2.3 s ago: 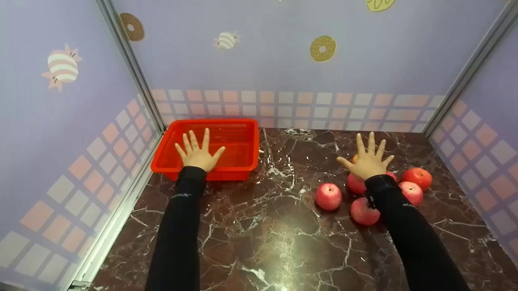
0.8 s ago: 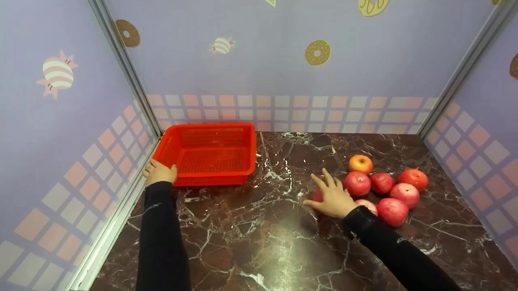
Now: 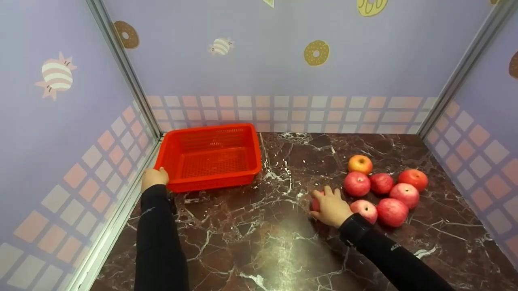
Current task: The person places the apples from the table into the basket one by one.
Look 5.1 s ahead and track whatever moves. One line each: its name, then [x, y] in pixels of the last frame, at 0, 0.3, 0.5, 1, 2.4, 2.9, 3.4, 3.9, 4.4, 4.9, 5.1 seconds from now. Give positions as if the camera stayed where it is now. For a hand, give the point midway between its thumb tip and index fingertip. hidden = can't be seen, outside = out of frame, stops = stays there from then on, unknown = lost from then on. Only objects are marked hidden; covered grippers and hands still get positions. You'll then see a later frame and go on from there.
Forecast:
red plastic basket: [210, 157] [211, 156] [212, 156] [221, 159] [259, 177] [275, 186] [282, 186] stops
red apple: [322, 201] [322, 201] [322, 201] [324, 201] [338, 187] [342, 181] [341, 177] [334, 170] [328, 167] [312, 155] [301, 159]
left hand: [155, 168] [160, 171] [161, 169] [172, 172] [205, 187] [218, 194] [225, 193] [231, 184] [232, 189] stops
right hand: [308, 201] [308, 201] [308, 201] [312, 199] [327, 178] [332, 171] [330, 167] [323, 161] [317, 159] [301, 149] [289, 153]

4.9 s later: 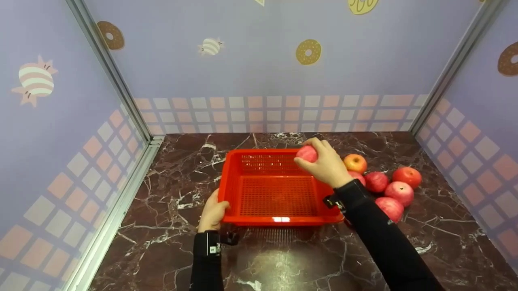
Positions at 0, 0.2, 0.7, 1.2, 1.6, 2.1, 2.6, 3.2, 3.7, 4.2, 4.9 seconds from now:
red apple: [308, 157] [296, 160] [290, 167] [296, 175] [300, 177] stops
right hand: [296, 151] [284, 155] [278, 162] [284, 173] [286, 176] [288, 180] [288, 179] [288, 174] [286, 171] [286, 168] [289, 157]

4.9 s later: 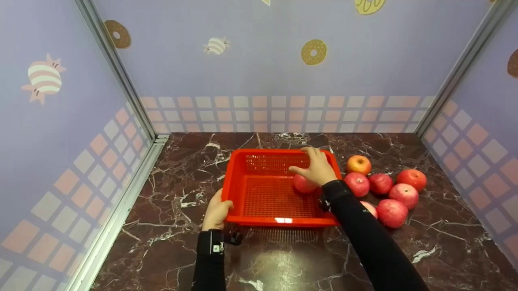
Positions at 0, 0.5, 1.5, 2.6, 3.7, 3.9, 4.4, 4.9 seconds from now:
right hand: [293, 157] [299, 149] [368, 161] [350, 200] stops

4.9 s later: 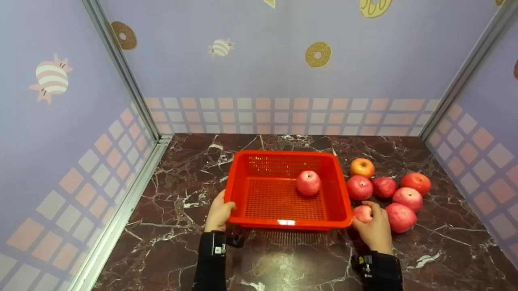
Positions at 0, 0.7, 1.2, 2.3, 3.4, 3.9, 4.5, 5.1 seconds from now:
pale pink-red apple: [364, 216] [368, 210] [372, 203] [350, 159] [287, 166] [280, 175] [281, 183] [281, 188]
right hand: [353, 206] [359, 199] [363, 192] [339, 151] [276, 160] [268, 171] [268, 179] [268, 185]

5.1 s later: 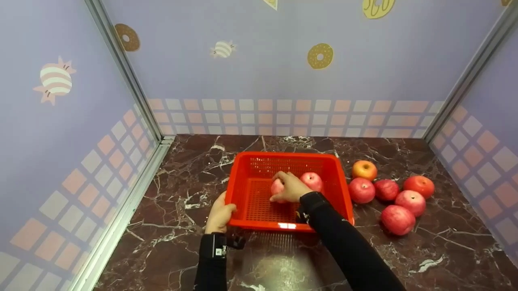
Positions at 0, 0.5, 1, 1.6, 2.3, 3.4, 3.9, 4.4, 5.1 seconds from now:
right hand: [269, 187] [270, 188] [270, 189] [268, 187] [268, 172] [300, 143] [322, 140] [373, 156] [394, 194]

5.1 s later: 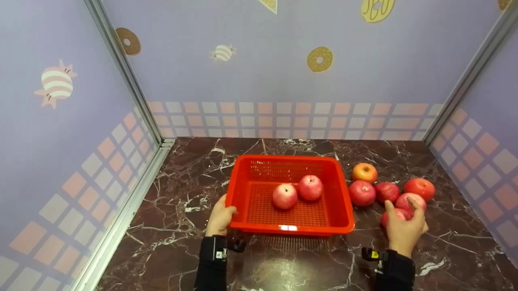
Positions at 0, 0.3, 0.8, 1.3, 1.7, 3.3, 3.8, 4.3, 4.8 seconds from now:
large red apple: [397, 221] [399, 221] [402, 222] [403, 225] [406, 224] hidden [387, 210] [358, 203] [332, 202]
right hand: [394, 197] [390, 204] [394, 208] [396, 211] [399, 212] unknown

